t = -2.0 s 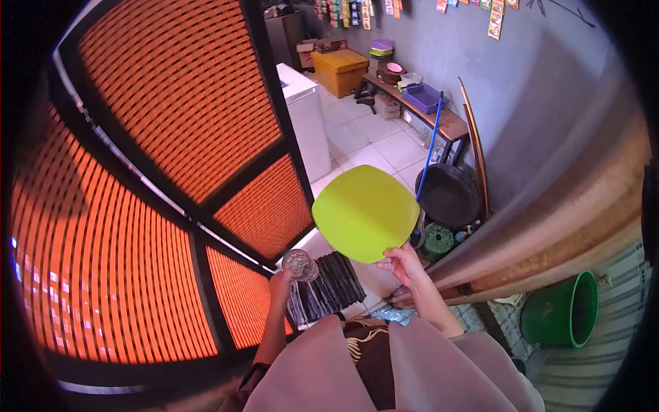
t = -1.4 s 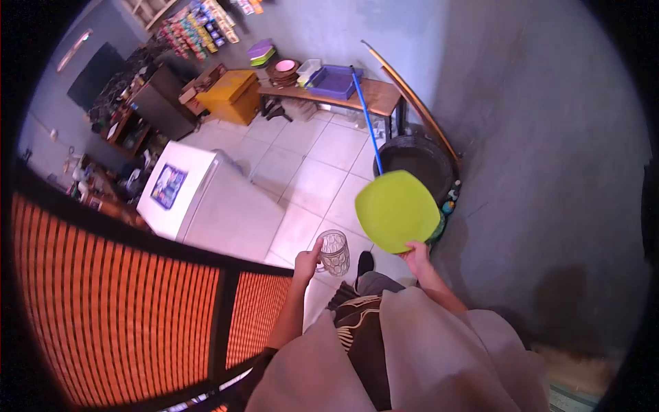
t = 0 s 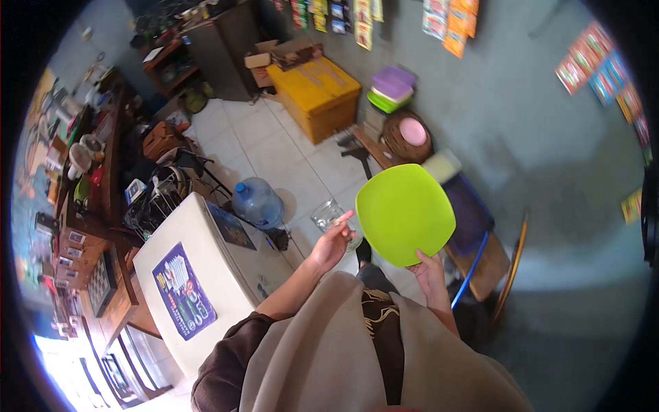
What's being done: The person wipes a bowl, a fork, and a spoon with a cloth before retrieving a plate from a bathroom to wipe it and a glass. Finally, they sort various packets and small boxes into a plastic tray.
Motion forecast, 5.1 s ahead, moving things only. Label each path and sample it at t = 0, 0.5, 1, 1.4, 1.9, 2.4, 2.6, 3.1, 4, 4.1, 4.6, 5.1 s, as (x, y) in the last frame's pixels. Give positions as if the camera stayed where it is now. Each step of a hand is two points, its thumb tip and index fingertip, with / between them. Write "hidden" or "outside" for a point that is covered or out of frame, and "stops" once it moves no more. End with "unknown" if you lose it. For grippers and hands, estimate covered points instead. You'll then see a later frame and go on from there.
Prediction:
lime green square plate: (405, 214) (274, 103) (207, 99) (176, 116) (148, 131) (134, 128) (135, 114) (143, 87) (134, 93) (132, 92) (138, 90) (139, 87)
red-striped checked cloth: hidden (164, 160) (164, 160) (164, 160) (160, 132) (158, 109) (136, 91) (136, 86) (129, 89) (130, 94) (131, 91) (131, 87)
left hand: (342, 221)/(352, 212) (244, 126)/(260, 120) (197, 113)/(202, 113) (172, 125)/(174, 127) (149, 135)/(150, 141) (134, 132)/(135, 135) (134, 118)/(136, 121) (140, 90)/(143, 92) (127, 100)/(131, 102) (124, 100)/(128, 100) (129, 98)/(134, 100) (130, 95)/(134, 97)
right hand: (419, 251)/(417, 239) (301, 105)/(297, 106) (236, 74)/(238, 79) (210, 99)/(209, 101) (171, 149)/(172, 151) (155, 112)/(157, 115) (139, 88)/(139, 90) (138, 89)/(134, 88) (131, 93)/(124, 95) (136, 92)/(128, 95) (131, 96)/(126, 97) (134, 92)/(127, 92)

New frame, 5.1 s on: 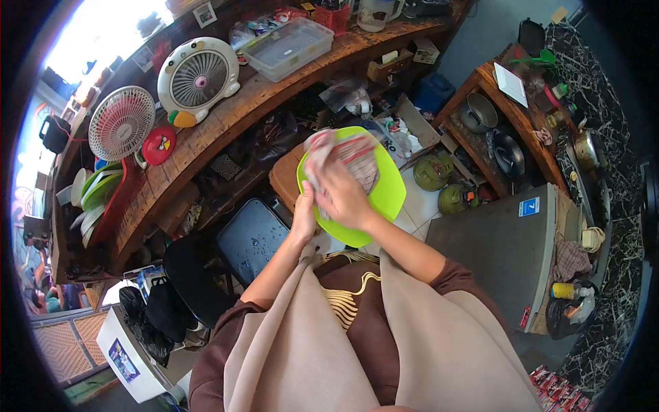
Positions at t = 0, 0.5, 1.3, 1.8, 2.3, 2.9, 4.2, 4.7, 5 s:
lime green square plate: (352, 186) (339, 179) (349, 168) (362, 163) (374, 180) (320, 169) (105, 224) (92, 201) (95, 196)
clear glass mug: hidden hidden hidden hidden hidden hidden (116, 263) (105, 246) (108, 252)
red-striped checked cloth: (345, 160) (375, 177) (362, 186) (437, 163) (373, 153) (379, 165) hidden hidden hidden
left hand: (303, 179)/(324, 173) (291, 176)/(312, 173) (296, 160)/(321, 161) (303, 164)/(316, 173) (337, 179)/(338, 193) (271, 192)/(282, 196) (95, 261)/(97, 257) (91, 245)/(93, 234) (99, 259)/(106, 259)
right hand: (315, 197)/(315, 160) (357, 198)/(352, 175) (340, 226)/(332, 199) (416, 169)/(419, 158) (339, 194)/(335, 163) (372, 181)/(366, 164) (115, 208)/(104, 212) (102, 189)/(96, 187) (99, 185)/(98, 179)

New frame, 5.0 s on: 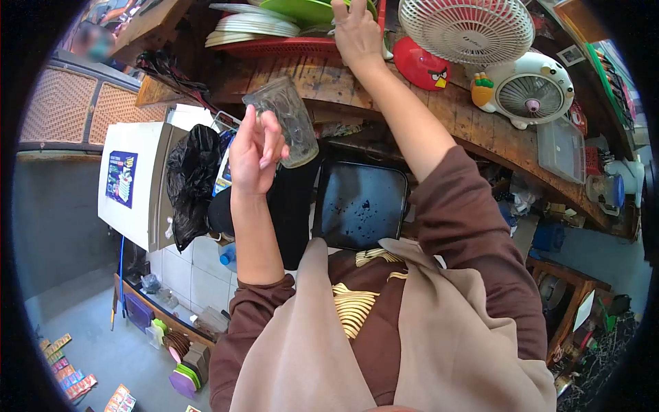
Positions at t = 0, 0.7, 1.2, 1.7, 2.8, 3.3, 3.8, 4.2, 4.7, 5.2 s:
lime green square plate: (304, 10) (323, 16) stops
clear glass mug: (284, 122) (426, 173) (509, 276) (525, 316) (510, 332) (509, 338) (511, 342) (499, 320) (511, 326) (515, 325)
red-striped checked cloth: hidden (434, 203) (503, 277) (539, 311) (507, 328) (506, 320) (504, 338) (532, 334) (529, 330) (515, 357)
left hand: (247, 109)/(270, 130) (393, 165)/(378, 198) (506, 247)/(484, 265) (517, 329)/(504, 323) (505, 337)/(503, 335) (498, 352)/(493, 354) (509, 342)/(503, 345) (509, 302)/(510, 310) (519, 311)/(510, 322) (512, 315)/(508, 325)
right hand: (337, 12)/(347, 5) (429, 191)/(461, 153) (519, 248)/(504, 244) (536, 317)/(543, 312) (498, 334)/(508, 319) (488, 333)/(505, 322) (498, 346)/(504, 336) (505, 350)/(517, 341) (505, 337)/(530, 330) (532, 353)/(545, 327)

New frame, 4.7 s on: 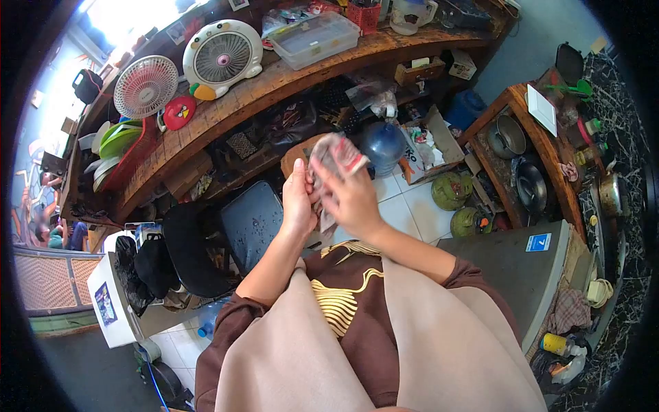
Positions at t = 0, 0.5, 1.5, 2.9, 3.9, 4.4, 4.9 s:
clear glass mug: (321, 180) (331, 176) (305, 180) (295, 213) (357, 182) (476, 132) (456, 47)
red-striped checked cloth: (338, 160) (354, 203) (332, 181) (285, 181) (383, 179) (501, 154) (501, 77)
left hand: (294, 160)/(306, 178) (297, 171)/(307, 183) (279, 168)/(324, 153) (260, 190)/(299, 181) (359, 194)/(363, 161) (487, 152)/(471, 114) (465, 54)/(450, 38)
right hand: (323, 196)/(318, 157) (358, 168)/(353, 133) (319, 187)/(331, 142) (303, 188)/(296, 160) (391, 188)/(373, 180) (485, 159)/(471, 150) (499, 103)/(489, 97)

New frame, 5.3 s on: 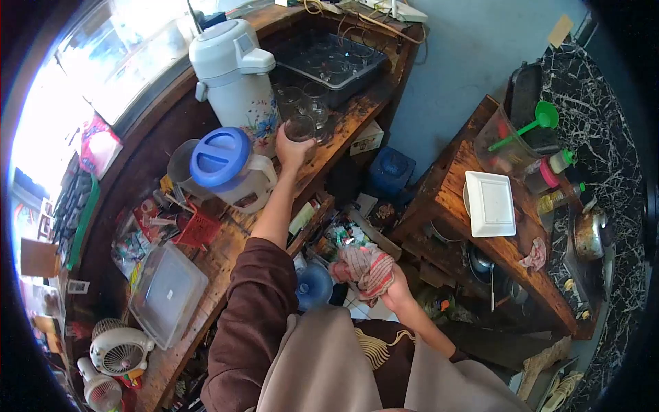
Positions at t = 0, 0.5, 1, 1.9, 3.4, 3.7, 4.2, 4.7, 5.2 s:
red-striped checked cloth: (366, 270) (372, 258) (374, 301) outside outside stops
clear plastic tray: (168, 294) (168, 294) (168, 294) (168, 294) (168, 294) (168, 294) (191, 352) (259, 363) (256, 358)
left hand: (314, 138)/(288, 122) (317, 140)/(281, 129) (365, 324)/(362, 311) outside outside/(207, 410) (173, 367)/(167, 357) (199, 401)/(183, 395) (268, 394)/(259, 391) (265, 390)/(253, 388)
right hand: (382, 259)/(367, 251) (377, 258)/(375, 233) (383, 314)/(383, 308) outside (237, 389)/(233, 380) (208, 292)/(215, 280) (233, 336)/(227, 332) (278, 348)/(275, 343) (280, 346)/(277, 336)

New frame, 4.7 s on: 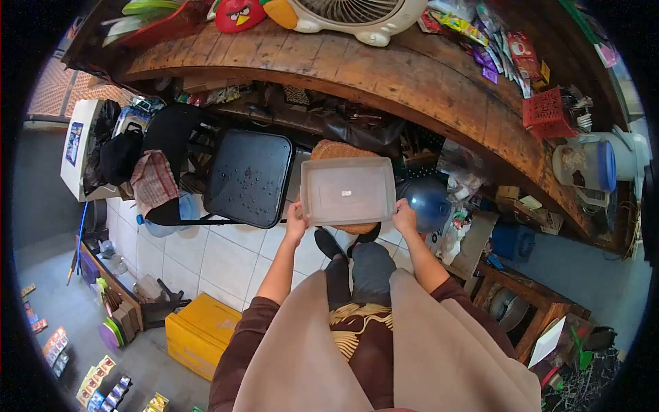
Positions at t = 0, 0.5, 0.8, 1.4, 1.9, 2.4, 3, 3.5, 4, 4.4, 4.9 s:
flat purple sachet: hidden hidden hidden hidden (493, 57) (482, 52) (437, 70) (350, 153) (349, 180) hidden hidden
small purple box: hidden hidden hidden hidden hidden hidden (507, 71) (380, 179) (359, 188) (342, 191) (322, 163)
left hand: (309, 217)/(303, 205) (310, 212)/(303, 194) (399, 123)/(399, 112) (486, 60)/(490, 58) (484, 57)/(485, 55) (469, 49)/(469, 47) (417, 61)/(420, 63) (328, 146)/(332, 146) (336, 175)/(340, 173) (331, 190)/(331, 187) (315, 171)/(316, 160)
right hand: (393, 212)/(397, 206) (396, 214)/(402, 204) (495, 137)/(494, 131) (512, 54)/(511, 50) (492, 32)/(492, 30) (482, 25)/(488, 20) (508, 80)/(524, 74) (384, 184)/(387, 169) (362, 197)/(367, 185) (350, 194)/(347, 182) (331, 167)/(329, 155)

